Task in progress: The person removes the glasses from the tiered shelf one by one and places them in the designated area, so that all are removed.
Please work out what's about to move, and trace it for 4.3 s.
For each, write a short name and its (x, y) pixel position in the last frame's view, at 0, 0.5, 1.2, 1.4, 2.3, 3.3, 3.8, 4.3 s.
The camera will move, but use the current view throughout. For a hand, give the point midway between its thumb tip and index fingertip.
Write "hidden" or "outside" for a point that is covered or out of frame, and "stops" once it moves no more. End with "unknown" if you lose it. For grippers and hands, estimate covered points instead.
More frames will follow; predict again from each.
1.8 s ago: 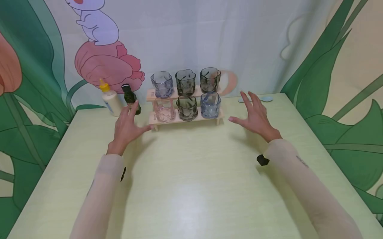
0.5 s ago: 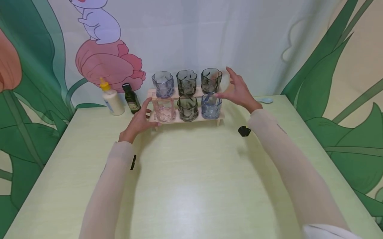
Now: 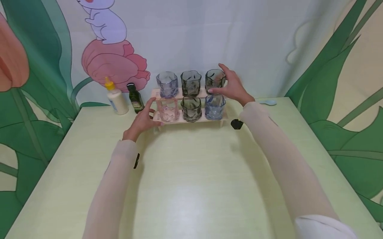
smoky green faceted glass: (215, 81) (215, 82) (215, 81) (214, 82) (228, 80) (243, 97) (242, 108) (241, 118)
right hand: (212, 80) (209, 81) (209, 81) (209, 81) (222, 78) (238, 95) (237, 105) (235, 114)

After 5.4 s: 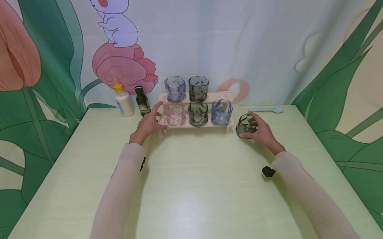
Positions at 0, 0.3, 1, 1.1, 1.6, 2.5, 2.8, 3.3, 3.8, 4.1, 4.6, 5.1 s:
right hand: (240, 122) (240, 122) (240, 114) (239, 111) (232, 94) (207, 88) (202, 87) (197, 87) (194, 88) (192, 89) (192, 89) (196, 87)

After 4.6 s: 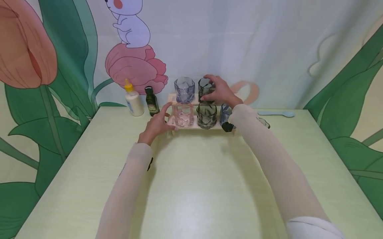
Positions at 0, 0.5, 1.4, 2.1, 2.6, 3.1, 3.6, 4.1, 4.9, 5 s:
smoky green faceted glass: (207, 90) (210, 89) (227, 84) (244, 88) (258, 94) (269, 102) (278, 110) (284, 117) (279, 127) (279, 128)
right hand: (202, 90) (205, 88) (220, 83) (236, 87) (249, 93) (260, 100) (268, 107) (274, 113) (269, 124) (270, 124)

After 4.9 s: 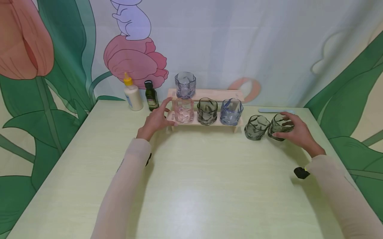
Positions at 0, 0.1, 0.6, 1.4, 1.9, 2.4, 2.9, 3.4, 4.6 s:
right hand: (270, 123) (270, 123) (268, 124) (268, 125) (271, 121) (267, 106) (249, 91) (228, 84) (195, 83)

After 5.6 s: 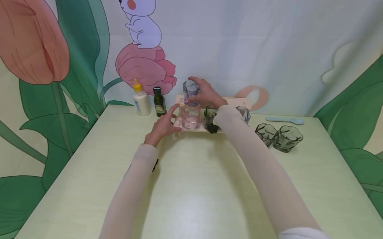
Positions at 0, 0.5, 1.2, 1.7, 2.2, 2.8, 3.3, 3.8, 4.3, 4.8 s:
pale blue-gray faceted glass: (191, 93) (191, 93) (192, 93) (197, 90) (206, 87) (219, 88) (234, 91) (247, 93) (263, 97) (280, 102)
right hand: (187, 92) (187, 92) (188, 92) (193, 89) (201, 86) (213, 87) (227, 89) (239, 92) (254, 94) (269, 98)

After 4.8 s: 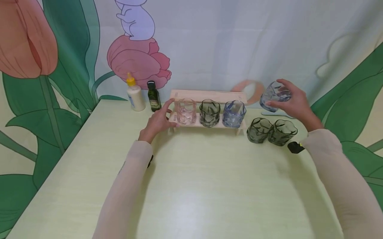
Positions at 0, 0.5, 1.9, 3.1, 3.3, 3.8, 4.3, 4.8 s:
pale blue-gray faceted glass: (275, 97) (291, 105) (310, 123) (301, 132) stops
right hand: (265, 93) (281, 100) (299, 117) (291, 126) (291, 126) (299, 114) (276, 102) (250, 102)

